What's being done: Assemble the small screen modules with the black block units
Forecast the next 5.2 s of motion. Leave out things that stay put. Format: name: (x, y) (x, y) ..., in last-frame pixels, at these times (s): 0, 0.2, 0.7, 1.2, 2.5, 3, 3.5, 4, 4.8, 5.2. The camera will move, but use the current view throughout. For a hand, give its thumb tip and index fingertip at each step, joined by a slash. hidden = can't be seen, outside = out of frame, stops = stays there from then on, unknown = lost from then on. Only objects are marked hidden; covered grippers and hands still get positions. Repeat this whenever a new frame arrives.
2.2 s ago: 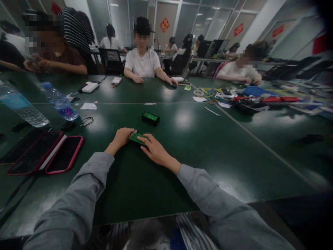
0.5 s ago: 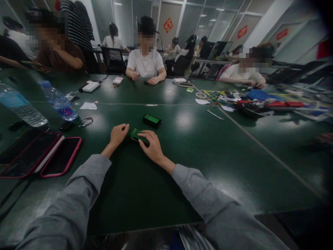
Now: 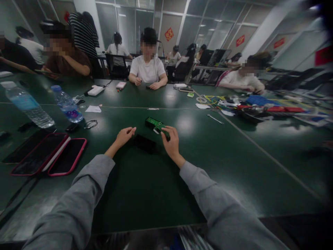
green circuit board module: (162, 132) (158, 133) (152, 136) (148, 136) (148, 132) (147, 130) stops
black plastic casing: (146, 144) (146, 144) (146, 144) (142, 145) (142, 138) stops
left hand: (135, 129)/(132, 135) (135, 129)/(133, 135) (134, 130)/(133, 137) (135, 130)/(134, 136) (137, 128)/(137, 130) (137, 127)/(137, 129) (138, 127)/(137, 128) (138, 127)/(137, 128) (138, 127)/(139, 125) (138, 127)/(139, 125)
right hand: (163, 133)/(162, 129) (160, 134)/(159, 131) (154, 139)/(152, 134) (149, 145)/(147, 134) (152, 136)/(149, 130) (150, 136)/(148, 130) (150, 136)/(148, 129) (151, 135)/(149, 129) (149, 139)/(146, 130) (149, 139)/(146, 129)

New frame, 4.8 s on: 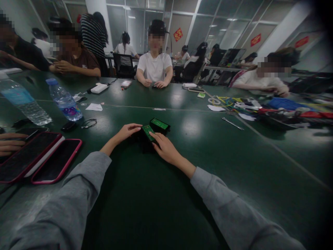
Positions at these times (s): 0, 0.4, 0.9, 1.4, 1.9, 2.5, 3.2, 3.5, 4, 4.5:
left hand: (141, 128)/(142, 126) (140, 128)/(143, 127) (140, 128)/(142, 127) (140, 128)/(142, 127) (140, 128)/(141, 128) (135, 125)/(134, 128) (135, 129)/(133, 134) stops

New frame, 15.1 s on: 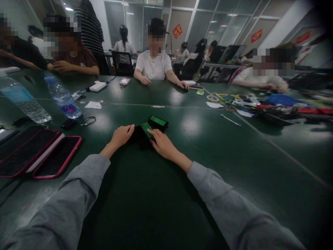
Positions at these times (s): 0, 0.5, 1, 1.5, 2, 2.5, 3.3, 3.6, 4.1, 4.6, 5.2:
black plastic casing: (158, 124) (158, 124) (158, 124) (158, 124) (158, 124) (156, 124) (160, 127) (161, 127) (163, 127) (161, 123) (175, 117)
right hand: (151, 141)/(148, 130) (151, 141)/(148, 130) (151, 141)/(148, 130) (151, 141)/(148, 130) (151, 140)/(148, 130) (157, 133)/(156, 124) (164, 130)/(165, 123) (166, 132)/(166, 120) (163, 131)/(167, 122) (161, 134)/(159, 124) (173, 124)/(179, 114)

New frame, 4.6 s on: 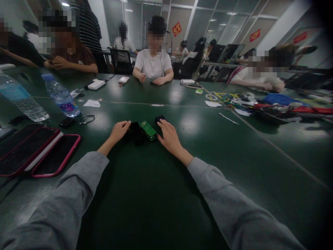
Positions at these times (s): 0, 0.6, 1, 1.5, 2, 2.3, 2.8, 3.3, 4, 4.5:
black plastic casing: (160, 122) (174, 116) (175, 121) stops
right hand: (160, 133)/(158, 122) (172, 122)/(178, 112) (175, 123)/(178, 116) (154, 137)/(152, 128) (150, 140)/(147, 130) (151, 140)/(151, 132) (157, 134)/(156, 131) (158, 132)/(156, 130) (154, 139)/(153, 127) (154, 140)/(152, 128)

